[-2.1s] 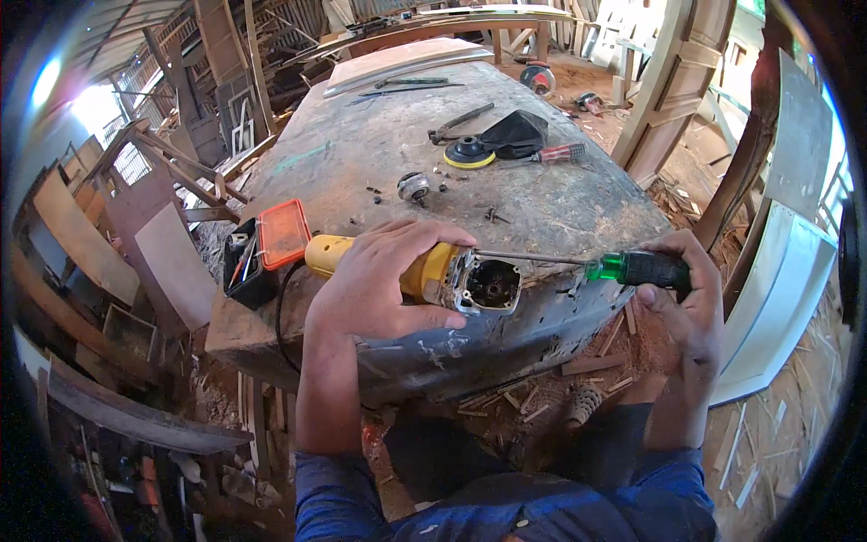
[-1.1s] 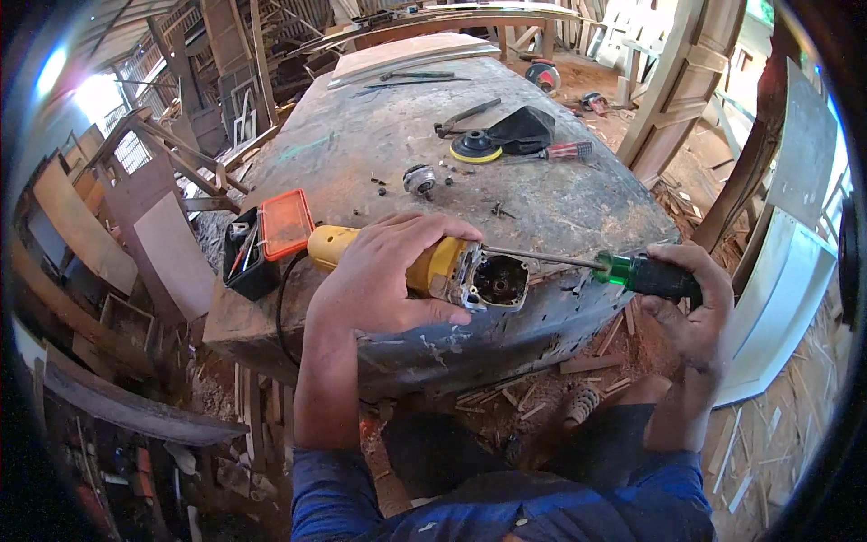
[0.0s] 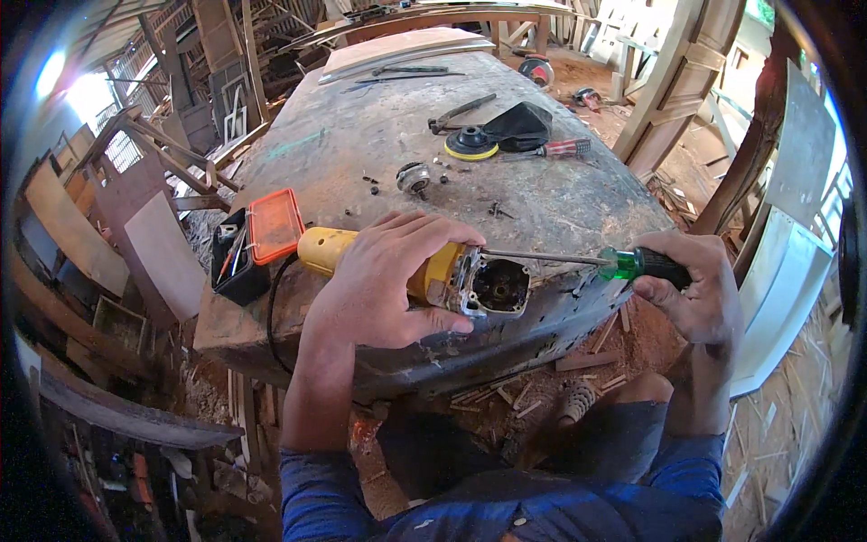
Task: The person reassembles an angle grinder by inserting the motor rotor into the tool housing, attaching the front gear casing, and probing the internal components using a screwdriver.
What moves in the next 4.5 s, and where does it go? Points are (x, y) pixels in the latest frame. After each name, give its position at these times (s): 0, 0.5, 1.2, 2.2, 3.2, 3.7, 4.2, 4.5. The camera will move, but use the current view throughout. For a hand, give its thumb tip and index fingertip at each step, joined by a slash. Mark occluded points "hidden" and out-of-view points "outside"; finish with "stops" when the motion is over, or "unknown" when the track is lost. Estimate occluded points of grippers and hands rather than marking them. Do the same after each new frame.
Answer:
green and black screwdriver: (601, 263) (600, 193) (558, 190) stops
long dark screw: (493, 209) (493, 209) (492, 214) (486, 262) (497, 280) (489, 287) (474, 300) (472, 299)
right hand: (628, 294)/(640, 253) (609, 208)/(617, 197) (493, 212)/(500, 204) (499, 264)/(500, 249) (523, 281)/(516, 264) (508, 284)/(502, 270) (504, 309)/(499, 292) (496, 311)/(496, 292)

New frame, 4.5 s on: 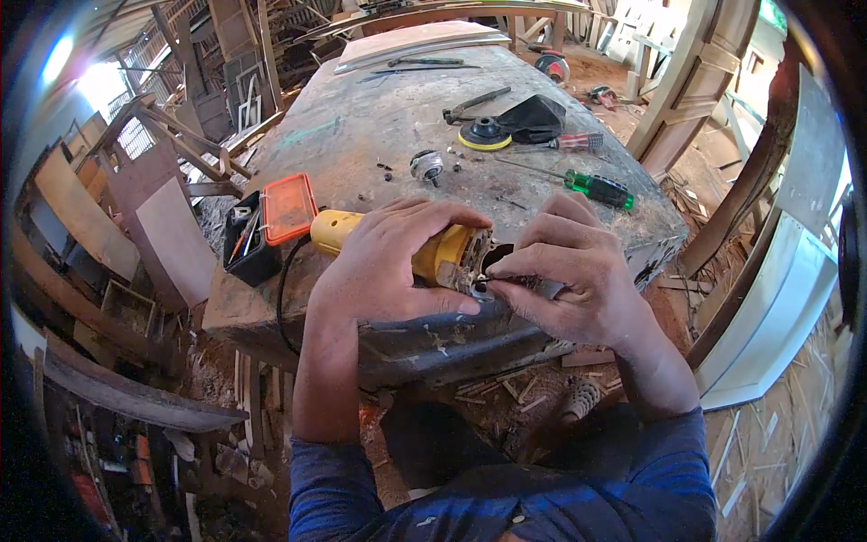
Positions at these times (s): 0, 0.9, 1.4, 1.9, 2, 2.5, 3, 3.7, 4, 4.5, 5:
green and black screwdriver: (569, 179) (569, 179) (569, 179) (569, 179) (569, 179) (652, 214) (617, 291) (624, 296) (619, 298) (605, 312) (609, 303)
left hand: (471, 316)/(477, 220) (466, 312)/(473, 221) (466, 311)/(477, 222) (472, 312)/(478, 220) (473, 313)/(480, 220) (475, 306)/(484, 257) (477, 300)/(479, 275) stops
right hand: (506, 295)/(507, 276) (505, 307)/(491, 282) (500, 303)/(500, 289) (583, 215)/(593, 190) (603, 198)/(616, 175) (676, 244)/(685, 204) (647, 325)/(667, 276) (647, 327)/(673, 296) (651, 324)/(667, 286) (654, 330)/(657, 303) (662, 299)/(655, 298)

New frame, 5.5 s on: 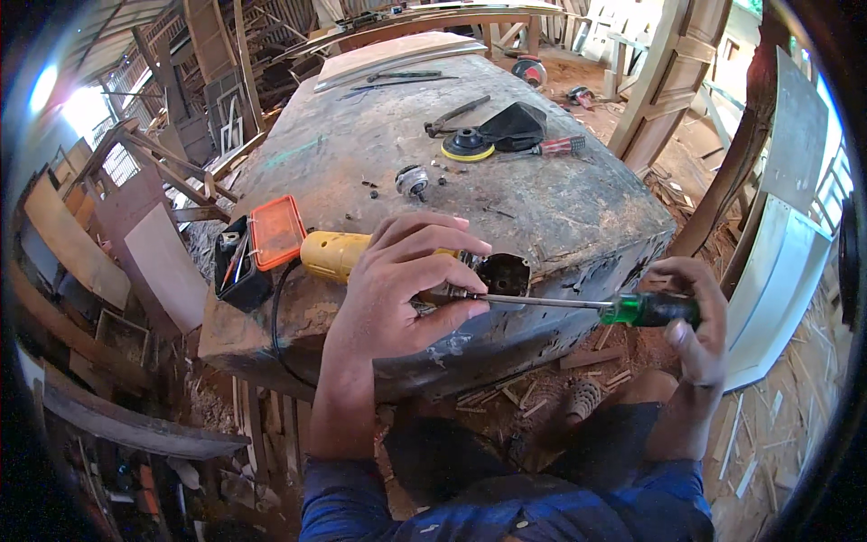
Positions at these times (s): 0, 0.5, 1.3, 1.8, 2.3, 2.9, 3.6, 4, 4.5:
yellow angle grinder: (415, 266) (413, 262) (411, 261) (402, 258) stops
green and black screwdriver: (601, 306) (589, 302) (606, 306) (610, 315) (613, 309) (580, 300) (610, 309) (596, 303) (598, 314)
long dark screw: (471, 295) (468, 291) (463, 288) (465, 292) (475, 289) (452, 276) (464, 290) stops
left hand: (476, 310)/(471, 289) (476, 304)/(469, 282) (458, 293)/(454, 264) (418, 212)/(430, 193) (408, 219)/(415, 211) (407, 225)/(412, 221) (406, 232)/(415, 227) (402, 235)/(414, 230) (405, 241)/(418, 234)
right hand: (673, 304)/(663, 288) (668, 315)/(663, 289) (655, 327)/(658, 280) (648, 320)/(648, 279) (639, 308)/(641, 287) (623, 296)/(628, 282) (656, 301)/(645, 284) (639, 309)/(636, 270) (640, 323)/(636, 282)

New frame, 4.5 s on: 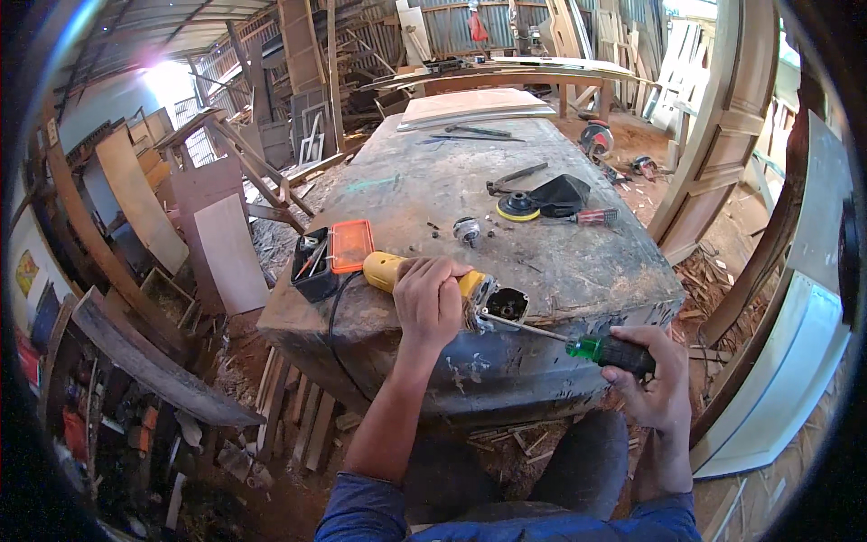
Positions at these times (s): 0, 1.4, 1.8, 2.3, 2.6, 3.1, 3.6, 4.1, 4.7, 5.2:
green and black screwdriver: (570, 343) (571, 345) (570, 345) (569, 340) (572, 343) (572, 340) (555, 340) (564, 344) (559, 333) (563, 258)
right hand: (612, 361)/(623, 333) (608, 377)/(626, 336) (601, 356)/(614, 334) (595, 363)/(596, 341) (588, 362)/(591, 352) (583, 368)/(587, 337) (586, 383)/(556, 338) (580, 366)/(557, 331) (574, 340)/(562, 325) (562, 272)/(552, 252)

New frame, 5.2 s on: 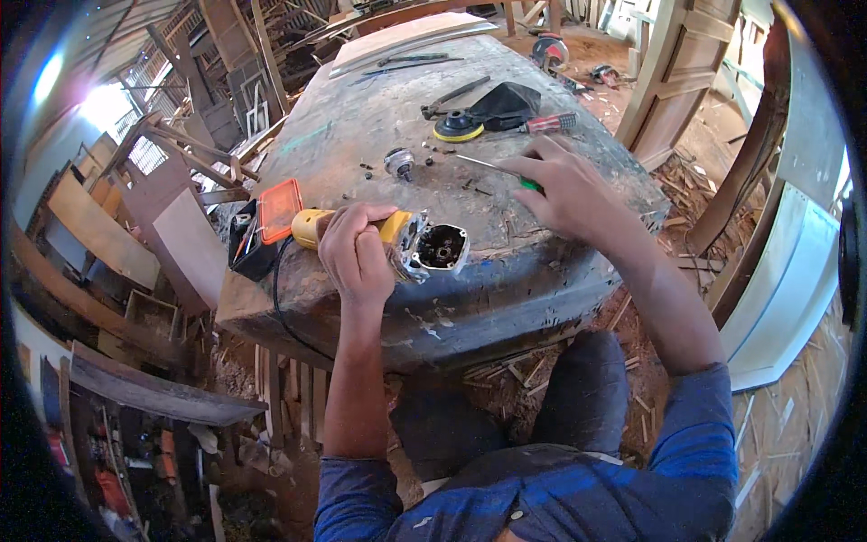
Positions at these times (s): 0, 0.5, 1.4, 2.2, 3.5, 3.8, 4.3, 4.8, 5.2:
long dark screw: (484, 191) hidden hidden hidden hidden (469, 193) (433, 198) (435, 220) (450, 205)
right hand: (517, 192)/(502, 170) (468, 218)/(418, 211) (428, 215)/(427, 204) (430, 213)/(437, 197) (483, 180)/(483, 174) (477, 195)/(480, 181) (457, 199)/(441, 185) (453, 221)/(445, 211) (479, 204)/(465, 190)

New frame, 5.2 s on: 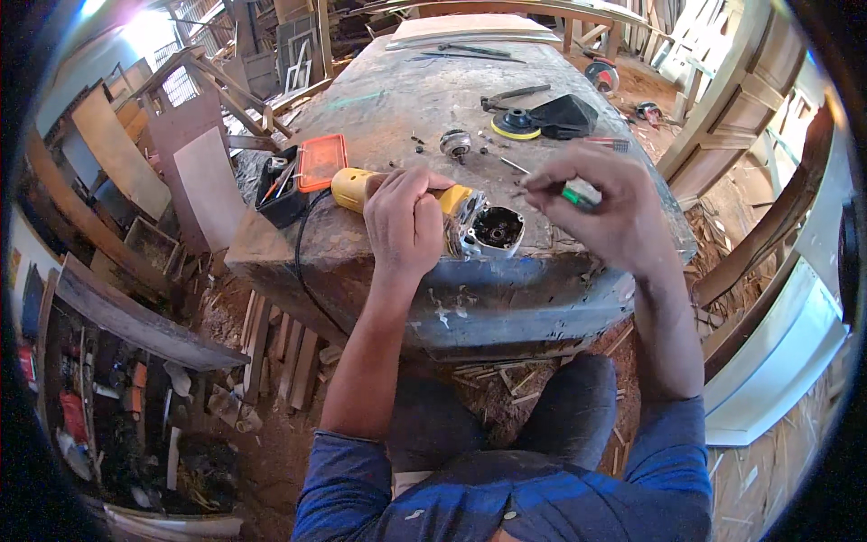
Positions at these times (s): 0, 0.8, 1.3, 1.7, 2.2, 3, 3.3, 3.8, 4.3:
green and black screwdriver: (566, 192) (566, 192) (566, 192) (566, 192) (566, 192) (566, 192) (566, 192) (621, 290) (569, 300)
long dark screw: (518, 194) (508, 260) (481, 257) (472, 261) (464, 258) (463, 255) (466, 256) (471, 258) (476, 260)
left hand: (429, 193)/(443, 188) (436, 180)/(448, 180) (433, 180)/(445, 180) (430, 187)/(443, 184) (432, 188)/(444, 184) (429, 187)/(441, 184) (429, 187)/(441, 183) (453, 214)/(449, 183) (463, 261)/(457, 175)
right hand: (544, 200)/(535, 183) (524, 279)/(527, 264) (497, 267)/(502, 256) (487, 274)/(491, 266) (478, 272)/(483, 258) (467, 265)/(481, 260) (580, 217)/(596, 198) (627, 308)/(646, 279) (584, 327)/(600, 294)

